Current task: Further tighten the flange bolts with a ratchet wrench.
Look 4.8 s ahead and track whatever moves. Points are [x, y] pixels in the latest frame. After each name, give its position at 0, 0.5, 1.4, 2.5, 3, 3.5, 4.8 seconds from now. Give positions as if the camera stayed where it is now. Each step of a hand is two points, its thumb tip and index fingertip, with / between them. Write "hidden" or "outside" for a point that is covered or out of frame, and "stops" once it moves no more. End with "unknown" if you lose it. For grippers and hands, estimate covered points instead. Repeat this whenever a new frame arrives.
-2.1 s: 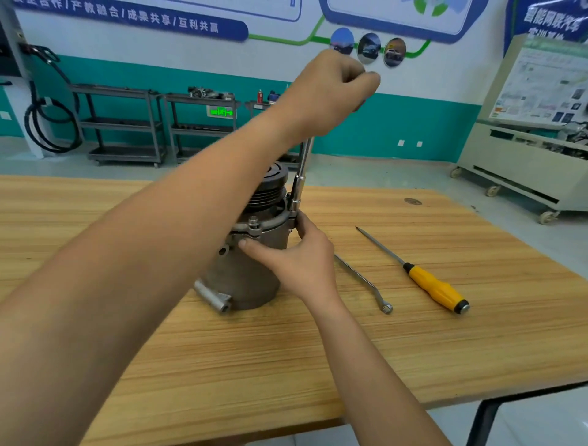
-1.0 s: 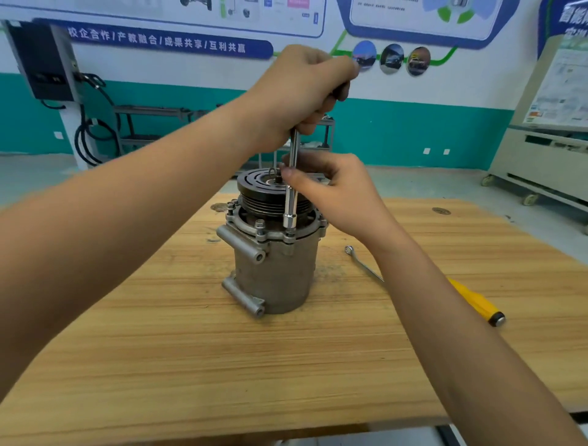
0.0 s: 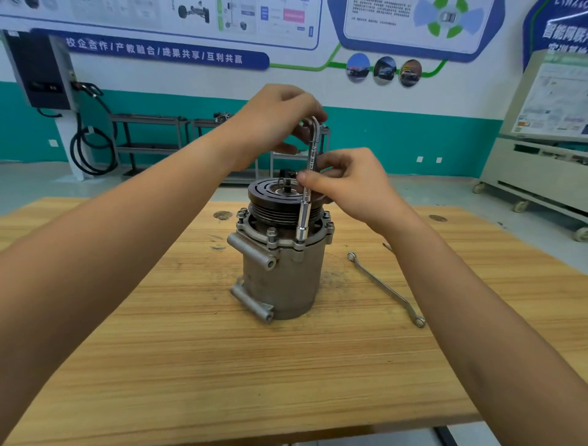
left hand: [312, 107]/[326, 120] [332, 120]/[311, 131] [345, 110]/[325, 128] [334, 106]/[346, 134] [324, 86]/[336, 85] [341, 96]/[351, 103] [365, 130]/[339, 144]
right hand: [292, 173]/[298, 172] [284, 167]/[291, 169] [293, 166]/[306, 173] [293, 180]/[291, 195] [302, 181]/[288, 174] [295, 184]/[282, 183] [296, 164]/[292, 186]

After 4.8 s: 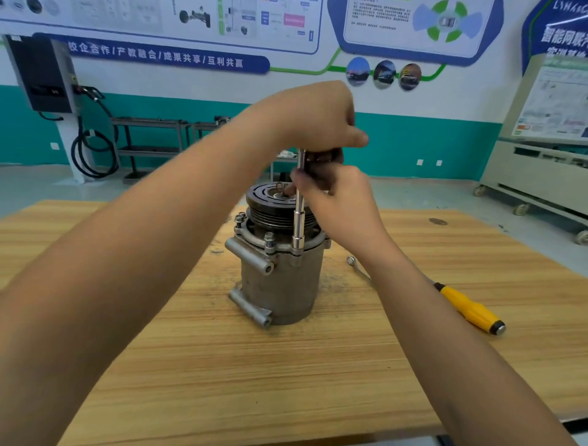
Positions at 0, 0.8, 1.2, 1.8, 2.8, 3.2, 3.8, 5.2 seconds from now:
L-shaped chrome socket wrench: [300, 179] [298, 224] [300, 193] [269, 125] [315, 182] [304, 203] [316, 186] [312, 170]
metal compressor with pulley: [280, 257] [280, 257] [291, 256] [263, 255] [281, 259] [289, 258] [264, 263] [259, 259]
left hand: [363, 134]/[337, 147] [324, 108]/[325, 132] [321, 122]/[299, 138] [272, 112]/[299, 131] [321, 111]/[350, 152] [308, 102]/[317, 148] [339, 111]/[342, 145] [343, 111]/[326, 137]
right hand: [294, 168]/[290, 190] [286, 196]/[293, 173] [272, 263]/[307, 231] [285, 266]/[307, 240] [279, 265]/[305, 235] [281, 266]/[303, 239] [289, 271]/[284, 236] [295, 231]/[304, 214]

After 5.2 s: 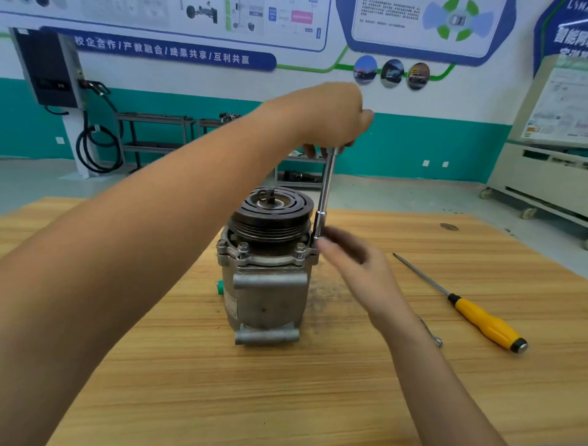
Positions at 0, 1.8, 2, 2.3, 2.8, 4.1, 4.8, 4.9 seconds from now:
L-shaped chrome socket wrench: [328, 175] [365, 125] [321, 208] [321, 183] [304, 179] [306, 176] [301, 175] [301, 182]
metal compressor with pulley: [268, 269] hidden [281, 271] [268, 271] stops
left hand: [363, 113]/[344, 141] [374, 117]/[355, 143] [373, 125]/[348, 140] [346, 104]/[337, 114] [342, 87]/[323, 97] [327, 128]/[335, 136] [320, 95]/[313, 112] [334, 127]/[319, 113]

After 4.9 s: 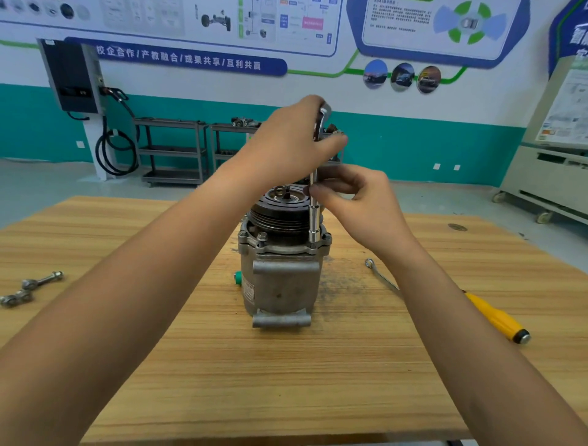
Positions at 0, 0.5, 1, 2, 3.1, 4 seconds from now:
L-shaped chrome socket wrench: [314, 177] [315, 175] [318, 172] [319, 176] [318, 178] [326, 174]
left hand: [345, 129]/[331, 116] [338, 118]/[341, 116] [342, 100]/[345, 106] [338, 141]/[326, 118] [332, 160]/[336, 142] [339, 175]/[345, 159]
right hand: [307, 186]/[305, 174] [304, 180]/[308, 176] [299, 182]/[304, 185] [307, 181]/[313, 172] [304, 183]/[305, 177] [308, 195]/[308, 186]

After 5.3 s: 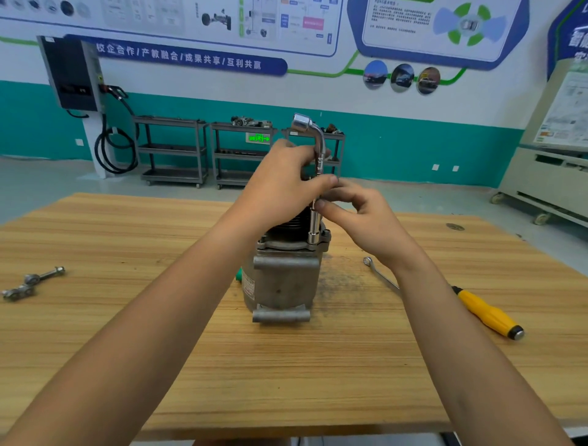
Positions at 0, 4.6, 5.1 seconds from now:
L-shaped chrome socket wrench: [319, 173] [315, 203] [306, 126]
left hand: [336, 168]/[330, 150] [321, 103]/[312, 160] [309, 102]/[327, 144]
right hand: [312, 201]/[304, 200] [278, 258]/[311, 227] unknown

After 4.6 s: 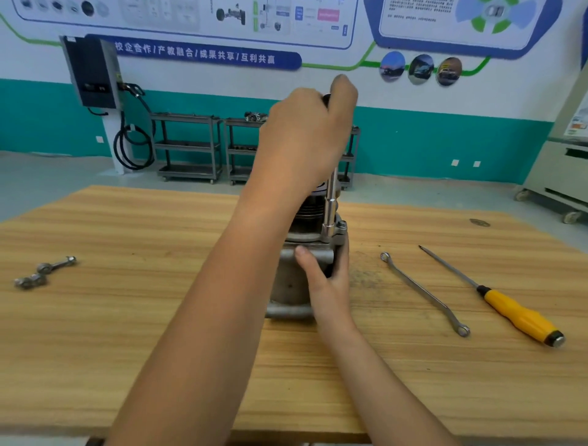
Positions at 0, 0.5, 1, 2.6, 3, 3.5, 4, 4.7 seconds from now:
L-shaped chrome socket wrench: [332, 189] [323, 101] [310, 107] hidden [337, 207] [236, 129] [253, 150] [275, 154]
metal compressor with pulley: [301, 248] [287, 242] [273, 235] [267, 232] [309, 246] [296, 246] [296, 246] [283, 241]
left hand: [340, 74]/[329, 139] [326, 71]/[346, 122] [306, 80]/[339, 128] [298, 85]/[345, 125] [328, 76]/[361, 126] [165, 11]/[229, 55] [192, 54]/[246, 91] [295, 70]/[293, 116]

